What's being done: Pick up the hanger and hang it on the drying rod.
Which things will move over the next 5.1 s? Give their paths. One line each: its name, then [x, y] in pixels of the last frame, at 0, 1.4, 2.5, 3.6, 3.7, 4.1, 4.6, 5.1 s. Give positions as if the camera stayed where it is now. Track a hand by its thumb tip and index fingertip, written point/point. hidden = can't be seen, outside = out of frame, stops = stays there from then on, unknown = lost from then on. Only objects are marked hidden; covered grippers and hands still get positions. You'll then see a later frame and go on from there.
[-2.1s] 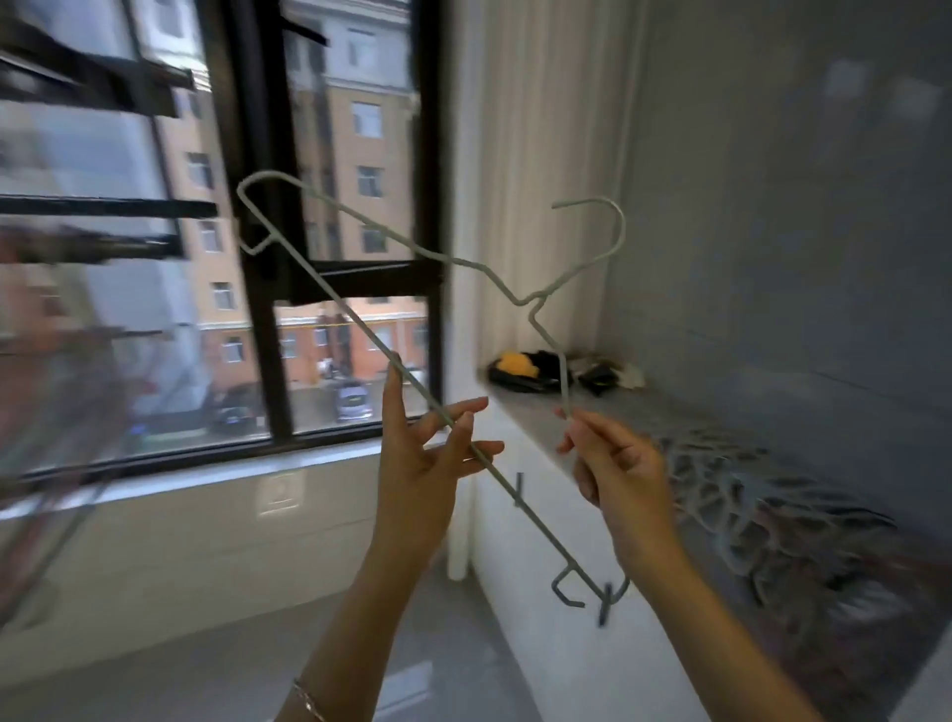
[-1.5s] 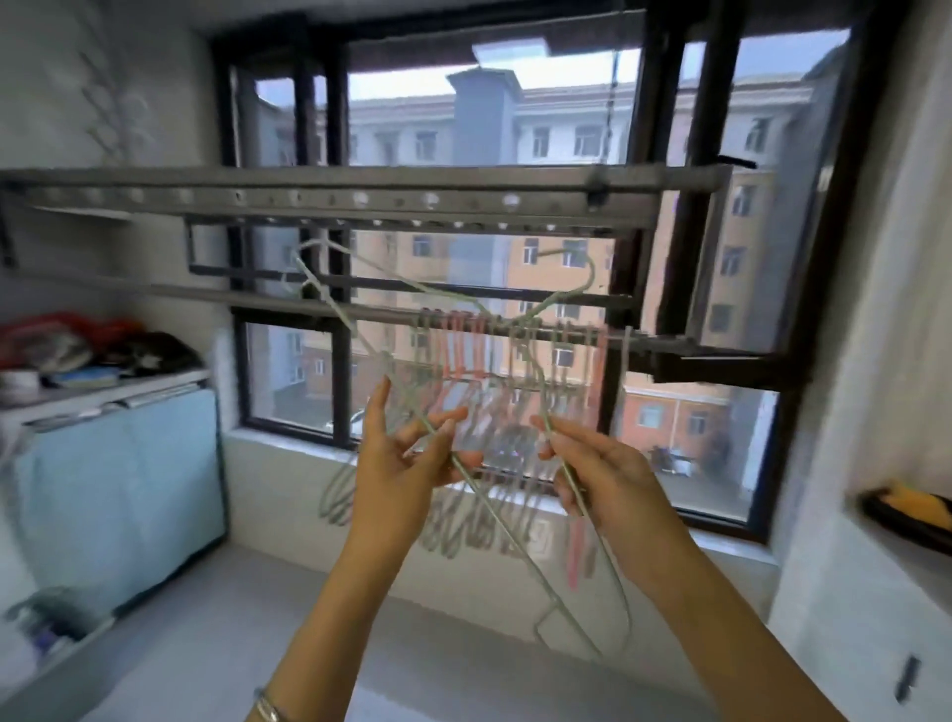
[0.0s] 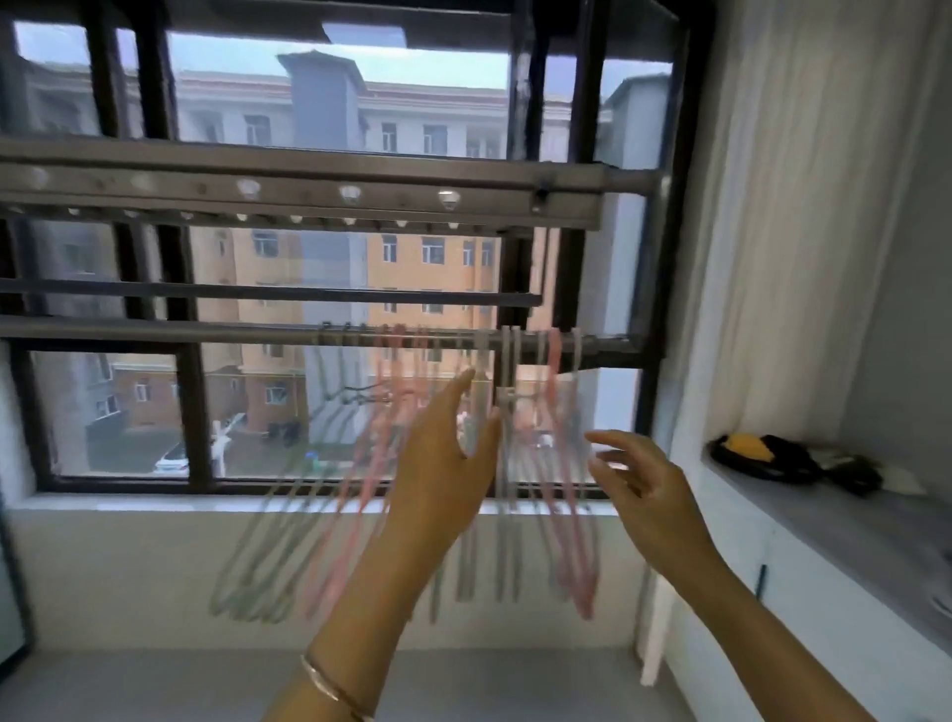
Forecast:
pale green wire hanger: hidden outside [940, 464] [229, 453] [238, 447] [257, 492] stops
left hand: [501, 407]/[475, 356] outside [908, 490]/[877, 446] [222, 459]/[222, 456] [232, 463]/[235, 457] [221, 466]/[219, 463] [614, 441]/[596, 394] outside
right hand: [587, 461]/[582, 436] outside outside [255, 438]/[239, 421] [259, 438]/[246, 420] [292, 452]/[294, 434] [681, 493]/[671, 466] outside

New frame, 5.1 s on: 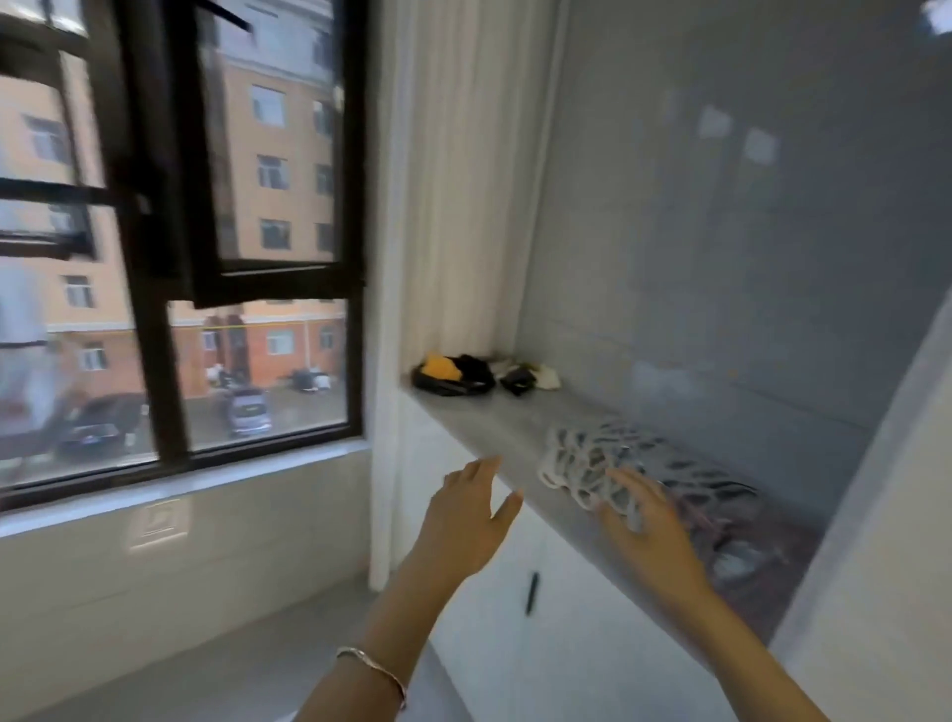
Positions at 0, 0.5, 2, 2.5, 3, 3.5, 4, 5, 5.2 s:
pink wire hanger: hidden [721, 543] [384, 407] hidden hidden hidden hidden hidden hidden
left hand: [530, 480]/[509, 443] [626, 517]/[620, 493] [380, 352]/[363, 338] unknown
right hand: [597, 503]/[606, 474] [663, 540]/[672, 541] [551, 424]/[532, 418] outside unknown

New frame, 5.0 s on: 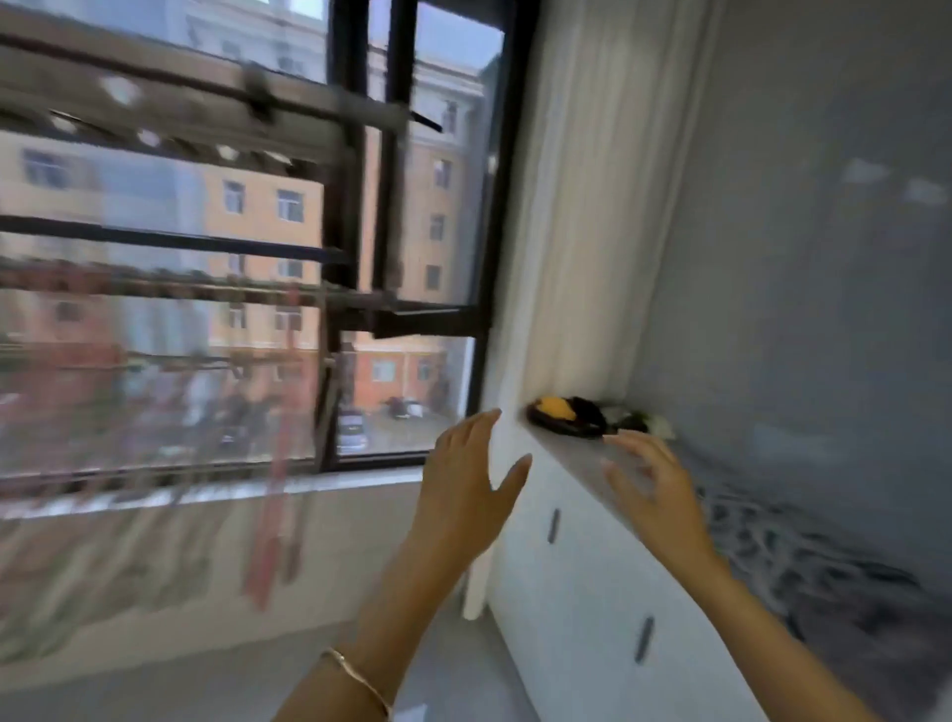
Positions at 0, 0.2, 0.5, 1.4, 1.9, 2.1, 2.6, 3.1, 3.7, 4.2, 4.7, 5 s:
pink wire hanger: hidden hidden [836, 585] [884, 575] [666, 440] [602, 415] [138, 414] hidden outside outside outside outside
left hand: [540, 452]/[509, 400] [648, 484]/[618, 442] [699, 512]/[684, 482] [770, 580]/[759, 557] [683, 446]/[651, 402] [626, 396]/[594, 346] outside/[19, 349] unknown
right hand: [613, 465]/[616, 443] [733, 515]/[742, 492] [802, 559]/[812, 545] [855, 584]/[854, 583] [750, 497]/[748, 502] [713, 461]/[699, 462] [347, 343]/[341, 341] outside outside outside [393, 435]/[398, 403] [655, 483]/[653, 453]

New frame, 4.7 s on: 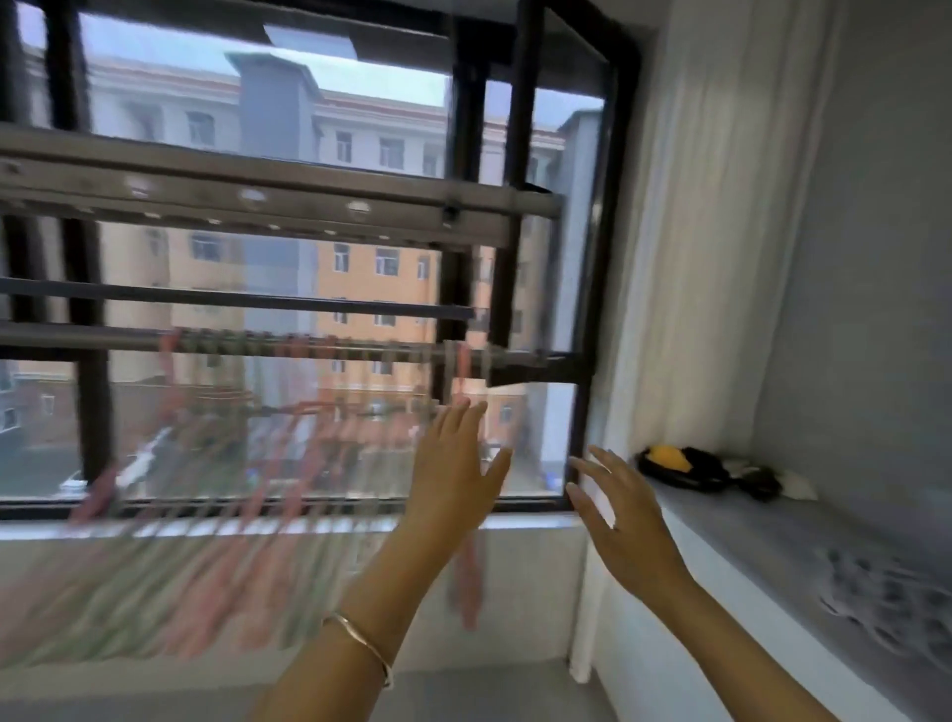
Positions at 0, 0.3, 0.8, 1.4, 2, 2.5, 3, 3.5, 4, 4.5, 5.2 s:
pink wire hanger: outside outside outside outside [904, 527] [716, 498] [520, 540] hidden outside outside [9, 499]
left hand: [508, 437]/[482, 389] [734, 515]/[698, 469] [922, 625]/[893, 580] outside [912, 521]/[868, 487] [709, 455]/[704, 461] [447, 415]/[475, 430] outside outside outside/[7, 410] [92, 435]/[105, 421]
right hand: [569, 483]/[564, 454] [831, 549]/[822, 517] outside outside outside [833, 519]/[840, 517] [637, 434]/[620, 393] outside outside [100, 333]/[99, 315] [155, 375]/[179, 343]

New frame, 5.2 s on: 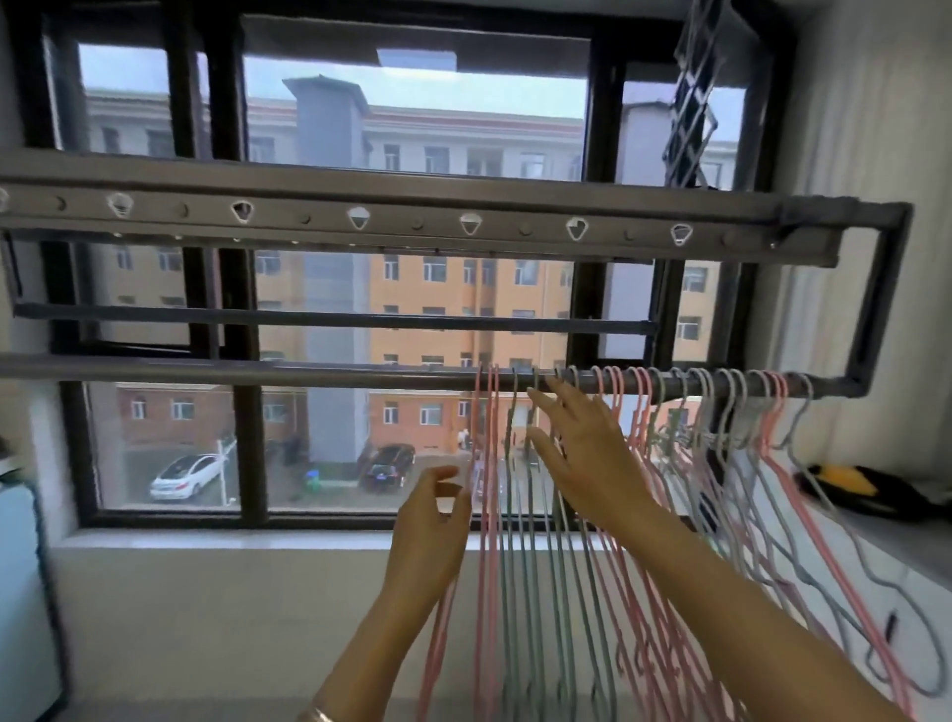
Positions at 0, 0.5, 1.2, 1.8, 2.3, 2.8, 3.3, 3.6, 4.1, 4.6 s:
pink wire hanger: [454, 558] [506, 562] stops
left hand: [472, 484]/[470, 466] [873, 536]/[792, 433] outside outside outside outside outside outside outside outside
right hand: [529, 421]/[529, 384] [906, 505]/[883, 449] outside outside outside outside outside outside outside outside

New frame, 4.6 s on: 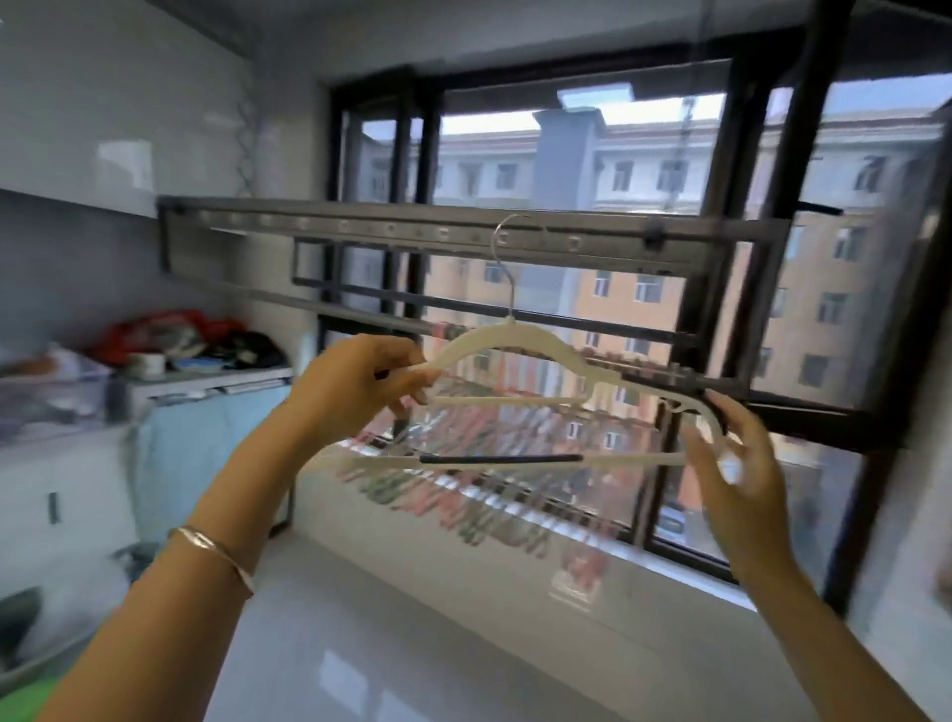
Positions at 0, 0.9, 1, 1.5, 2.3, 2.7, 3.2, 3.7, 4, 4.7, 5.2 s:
white hanger with black grips: [513, 402] [336, 394] [360, 394] [387, 404] [376, 399] hidden hidden hidden hidden hidden hidden
left hand: [438, 371]/[426, 393] [337, 387]/[354, 369] [360, 384]/[377, 365] [402, 390]/[416, 375] [464, 388]/[466, 353] [828, 567]/[810, 496] outside outside outside outside outside
right hand: [691, 427]/[698, 397] [421, 385]/[425, 367] [430, 384]/[434, 367] [434, 388]/[445, 372] [525, 424]/[535, 401] outside outside outside outside outside outside

